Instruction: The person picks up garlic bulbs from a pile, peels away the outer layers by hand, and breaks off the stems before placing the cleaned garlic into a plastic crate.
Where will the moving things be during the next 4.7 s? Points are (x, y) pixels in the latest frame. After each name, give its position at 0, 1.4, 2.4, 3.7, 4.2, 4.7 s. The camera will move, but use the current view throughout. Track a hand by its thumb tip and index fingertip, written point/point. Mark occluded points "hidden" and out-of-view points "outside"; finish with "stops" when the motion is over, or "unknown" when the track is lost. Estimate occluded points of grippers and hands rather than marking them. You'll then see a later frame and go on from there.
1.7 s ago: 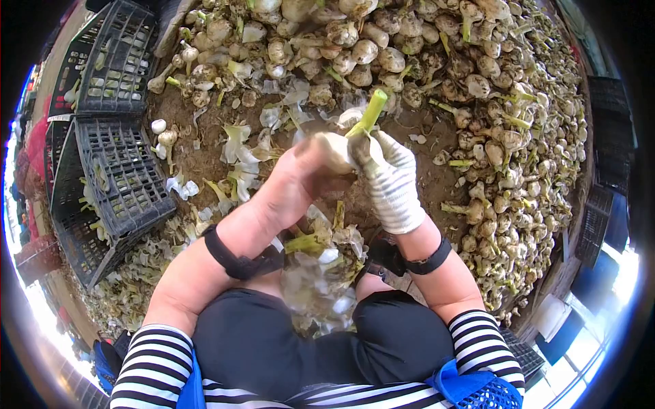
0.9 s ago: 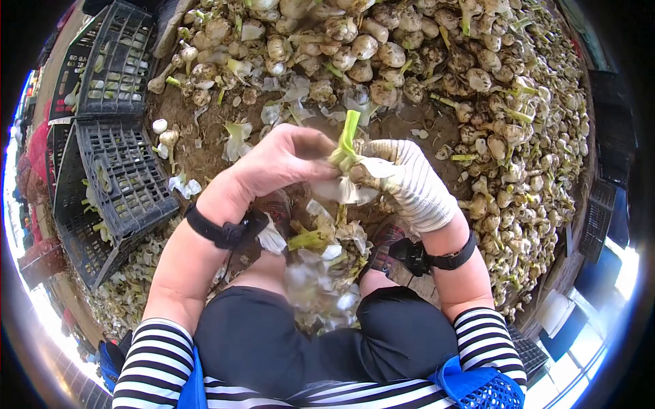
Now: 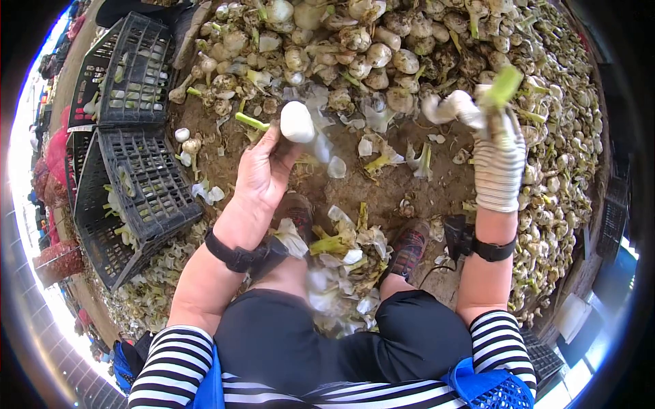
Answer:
garlic bulb with green stem: hidden (345, 172) (351, 157) (327, 148) (308, 156) (316, 168)
left hand: (271, 125)/(282, 118) (348, 201)/(345, 147) (366, 172)/(341, 140) (308, 149)/(311, 133) (308, 172)/(316, 160) (290, 156)/(302, 144)
right hand: (494, 107)/(482, 97) (373, 164)/(381, 121) (391, 141)/(385, 114) (379, 147)/(382, 121) (333, 174)/(341, 165) (345, 161)/(336, 120)

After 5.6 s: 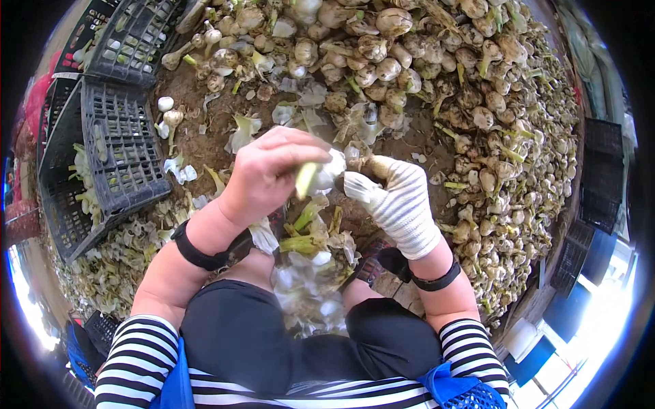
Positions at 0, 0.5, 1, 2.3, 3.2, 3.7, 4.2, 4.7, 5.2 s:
garlic bulb with green stem: (327, 169) (334, 169) (290, 111) hidden hidden hidden hidden hidden hidden
large garlic bulb with short stem: (391, 117) (391, 117) (391, 117) (391, 117) (398, 99) (348, 156) (340, 174) (338, 169) (339, 145)
left hand: (311, 166)/(326, 153) (317, 171)/(330, 164) (269, 117)/(279, 113) (211, 94)/(221, 95) (310, 131)/(310, 130) (351, 192)/(345, 136) (341, 201)/(338, 144) (337, 193)/(334, 148) (338, 154)/(327, 126)
right hand: (343, 182)/(346, 166) (354, 163)/(354, 154) (395, 129)/(410, 102) (376, 155)/(384, 155) (389, 117)/(401, 98) (378, 139)/(391, 98) (358, 182)/(346, 142) (356, 179)/(348, 135) (374, 159)/(380, 121)

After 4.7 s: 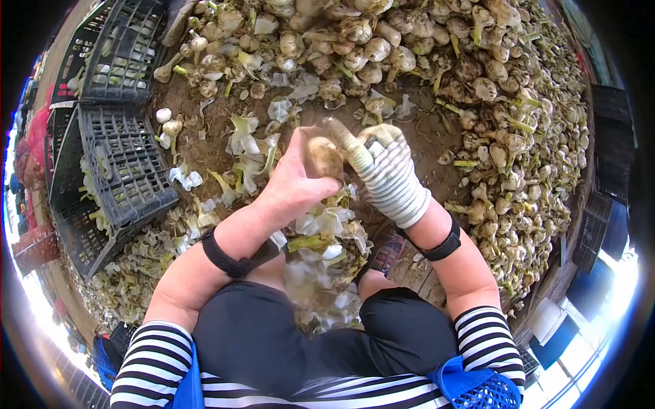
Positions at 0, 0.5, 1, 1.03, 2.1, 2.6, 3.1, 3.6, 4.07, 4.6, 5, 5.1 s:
large garlic bulb with short stem: (323, 158) (323, 134) (316, 133) (314, 134) (299, 144) (309, 160) (301, 160) (308, 146) (319, 156) (321, 152) (324, 133) (310, 139)
left hand: (332, 183)/(325, 137) (323, 142)/(314, 116) (324, 140)/(304, 111) (325, 147)/(303, 109) (284, 148)/(288, 111) (307, 180)/(302, 126) (292, 176)/(299, 124) (322, 179)/(307, 114) (330, 184)/(321, 125) (291, 133)/(326, 132) (290, 112)/(328, 118) (311, 140)/(294, 101)
right hand: (350, 166)/(332, 121) (362, 143)/(368, 103) (349, 130)/(348, 121) (346, 139)/(344, 130) (357, 125)/(358, 124) (338, 137)/(340, 136) (333, 136)/(337, 137) (335, 148)/(336, 132) (333, 147)/(331, 138) (349, 122)/(324, 119) (352, 119)/(349, 108) (339, 150)/(335, 142)

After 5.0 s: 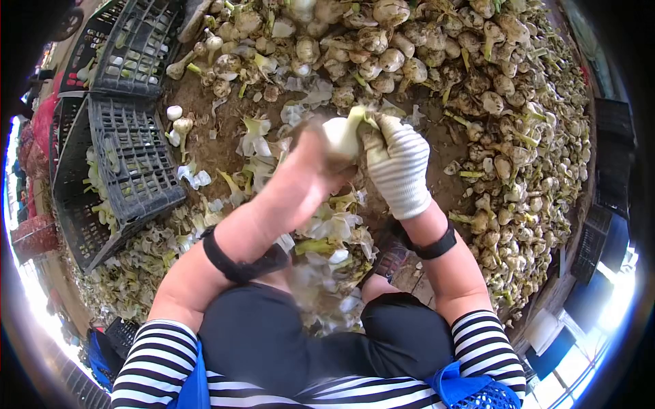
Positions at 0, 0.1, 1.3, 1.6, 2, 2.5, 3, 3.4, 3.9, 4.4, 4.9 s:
large garlic bulb with short stem: (340, 139) (327, 144) (282, 138) (292, 136) (122, 57) hidden hidden hidden hidden hidden hidden
garlic bulb with long green stem: (414, 71) (414, 71) (414, 71) (414, 71) (414, 71) (399, 93) (344, 181) (335, 174) (343, 180) (339, 163) (334, 163)
left hand: (314, 117)/(346, 124) (335, 145)/(316, 106) (257, 119)/(289, 111) (266, 112)/(306, 116) (111, 69)/(132, 50) (330, 136)/(311, 84) (335, 148)/(349, 148) (323, 147)/(345, 149) (343, 158)/(356, 154) (352, 179)/(342, 147) (325, 143)/(348, 151)
right hand: (370, 127)/(368, 117) (358, 157)/(355, 149) (367, 194)/(362, 194) (290, 169)/(287, 186) (376, 128)/(378, 117) (401, 85)/(392, 83) (358, 152)/(362, 107) (373, 169)/(367, 129) (365, 173)/(348, 136) (368, 171)/(357, 127) (364, 168)/(347, 132)

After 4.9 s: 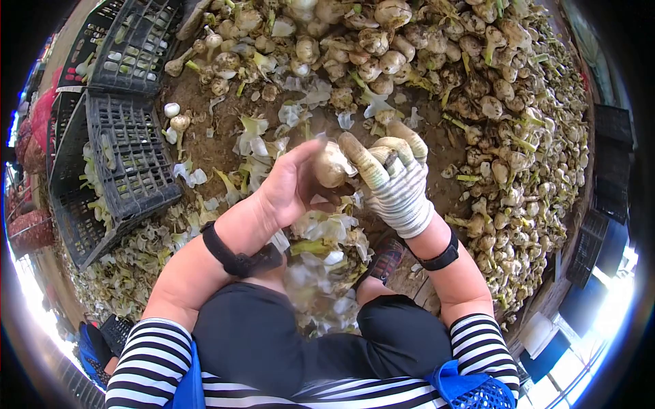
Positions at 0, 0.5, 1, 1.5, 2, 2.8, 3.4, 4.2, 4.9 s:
garlic bulb with long green stem: (332, 166) (341, 159) (346, 154) (333, 166) (335, 150) (342, 162) (324, 178) (349, 139) (360, 169)
left hand: (322, 145)/(345, 153) (328, 140)/(344, 145) (333, 165)/(341, 131) (324, 161)/(326, 147) (314, 163)/(333, 141) (323, 174)/(337, 155) (317, 207)/(341, 199) (313, 168)/(332, 149) (313, 151)/(308, 151)
right hand: (361, 171)/(345, 134) (367, 149)/(355, 139) (375, 152)/(366, 146) (390, 157)/(393, 149) (354, 157)/(359, 136) (371, 146)/(378, 147) (346, 173)/(351, 164) (349, 160)/(348, 123) (366, 193)/(356, 149)

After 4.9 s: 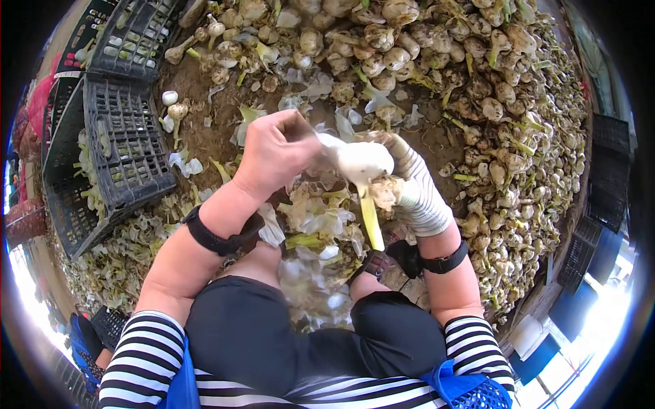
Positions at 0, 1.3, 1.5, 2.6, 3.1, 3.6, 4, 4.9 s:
garlic bulb with long green stem: (365, 162) (231, 75) hidden hidden hidden hidden hidden hidden
small garlic bulb with green stem: hidden hidden hidden (350, 159) (345, 154) (342, 144) (355, 158) (326, 148)
left hand: (316, 142)/(311, 142) (207, 58)/(238, 58) (87, 25)/(113, 6) (349, 186)/(355, 134) (347, 166)/(349, 141) (348, 158)/(334, 121) (339, 152)/(353, 136) (340, 144)/(345, 120)
right hand: (371, 186)/(360, 142) (365, 145)/(374, 139) (387, 127)/(403, 113) (374, 168)/(367, 127) (365, 161)/(356, 121) (378, 141)/(373, 128) (388, 158)/(365, 139) (376, 147)/(367, 142)

